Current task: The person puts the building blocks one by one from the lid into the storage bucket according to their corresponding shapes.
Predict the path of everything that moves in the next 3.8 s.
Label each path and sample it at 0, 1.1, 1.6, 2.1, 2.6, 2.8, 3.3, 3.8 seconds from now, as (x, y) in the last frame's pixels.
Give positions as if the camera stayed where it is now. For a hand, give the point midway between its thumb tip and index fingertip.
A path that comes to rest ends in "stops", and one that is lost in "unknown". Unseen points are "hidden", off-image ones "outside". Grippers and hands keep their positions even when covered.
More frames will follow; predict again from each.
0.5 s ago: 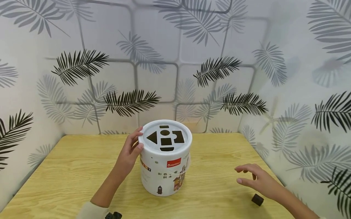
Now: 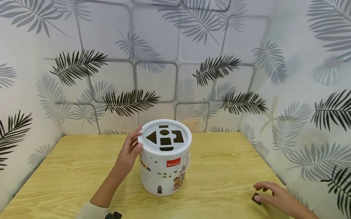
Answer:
dark brown block: (257, 198) (257, 197) (248, 186) (228, 170) (211, 147) (202, 139) (180, 125) (167, 122)
right hand: (249, 184) (252, 190) (244, 180) (227, 164) (212, 143) (204, 136) (183, 123) (171, 121)

